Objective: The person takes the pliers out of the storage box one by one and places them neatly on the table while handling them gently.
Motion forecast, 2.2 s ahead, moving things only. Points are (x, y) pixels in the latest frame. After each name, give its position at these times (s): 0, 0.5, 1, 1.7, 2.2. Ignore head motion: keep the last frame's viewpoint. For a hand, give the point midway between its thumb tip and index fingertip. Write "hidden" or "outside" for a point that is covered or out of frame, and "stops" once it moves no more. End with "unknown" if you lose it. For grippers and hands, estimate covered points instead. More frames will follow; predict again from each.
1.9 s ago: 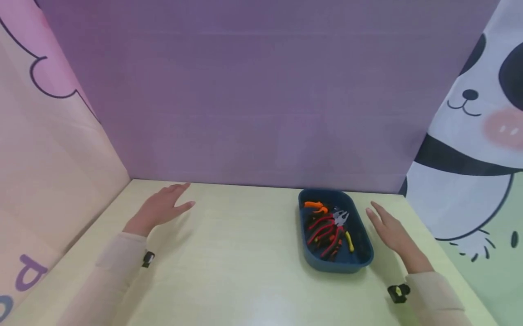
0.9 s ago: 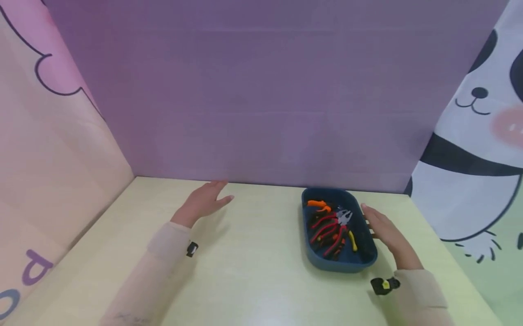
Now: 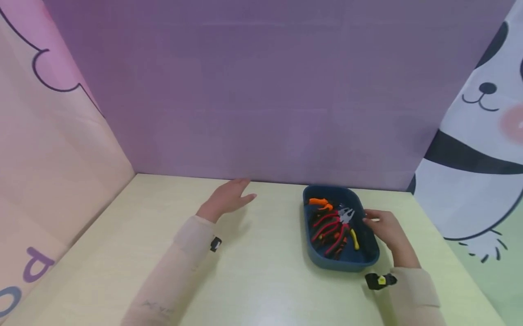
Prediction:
left hand: (254, 186) (269, 186) (286, 187) (302, 190) (314, 190)

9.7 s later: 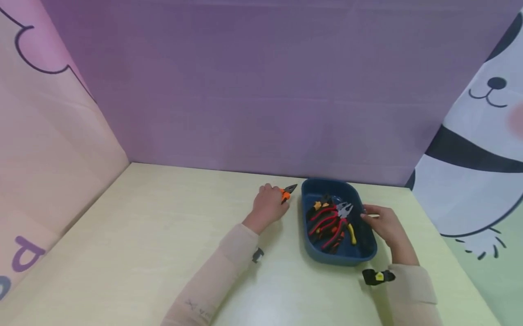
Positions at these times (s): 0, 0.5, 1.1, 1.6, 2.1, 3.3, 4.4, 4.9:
orange and black needle-nose pliers: (284, 195) (277, 199) (272, 204) (271, 205) (274, 207) (278, 212) stops
left hand: (282, 202) (276, 207) (271, 211) (271, 212) (275, 217) (280, 223) stops

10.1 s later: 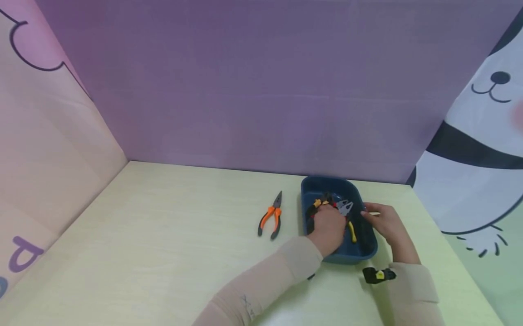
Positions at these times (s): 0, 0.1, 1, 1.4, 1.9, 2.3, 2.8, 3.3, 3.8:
red and black combination pliers: (339, 215) (339, 215) (339, 214) (340, 214) (342, 213) (343, 211) (341, 208) (333, 206) (321, 204)
left hand: (338, 224) (338, 224) (341, 229) (342, 230) (343, 226) (343, 225) (343, 220) (335, 220) (325, 216)

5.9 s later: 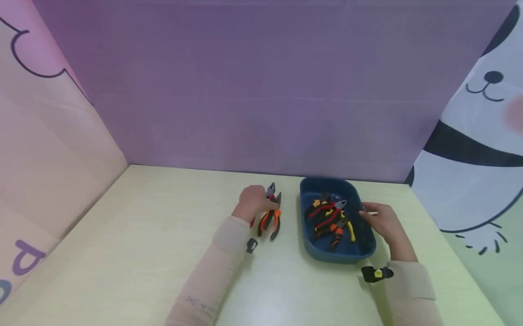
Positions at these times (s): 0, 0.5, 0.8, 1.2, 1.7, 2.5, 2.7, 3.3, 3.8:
red and black combination pliers: (267, 199) (259, 199) (256, 200) (253, 202) stops
left hand: (272, 206) (263, 206) (260, 207) (257, 207) (255, 207) (255, 210) stops

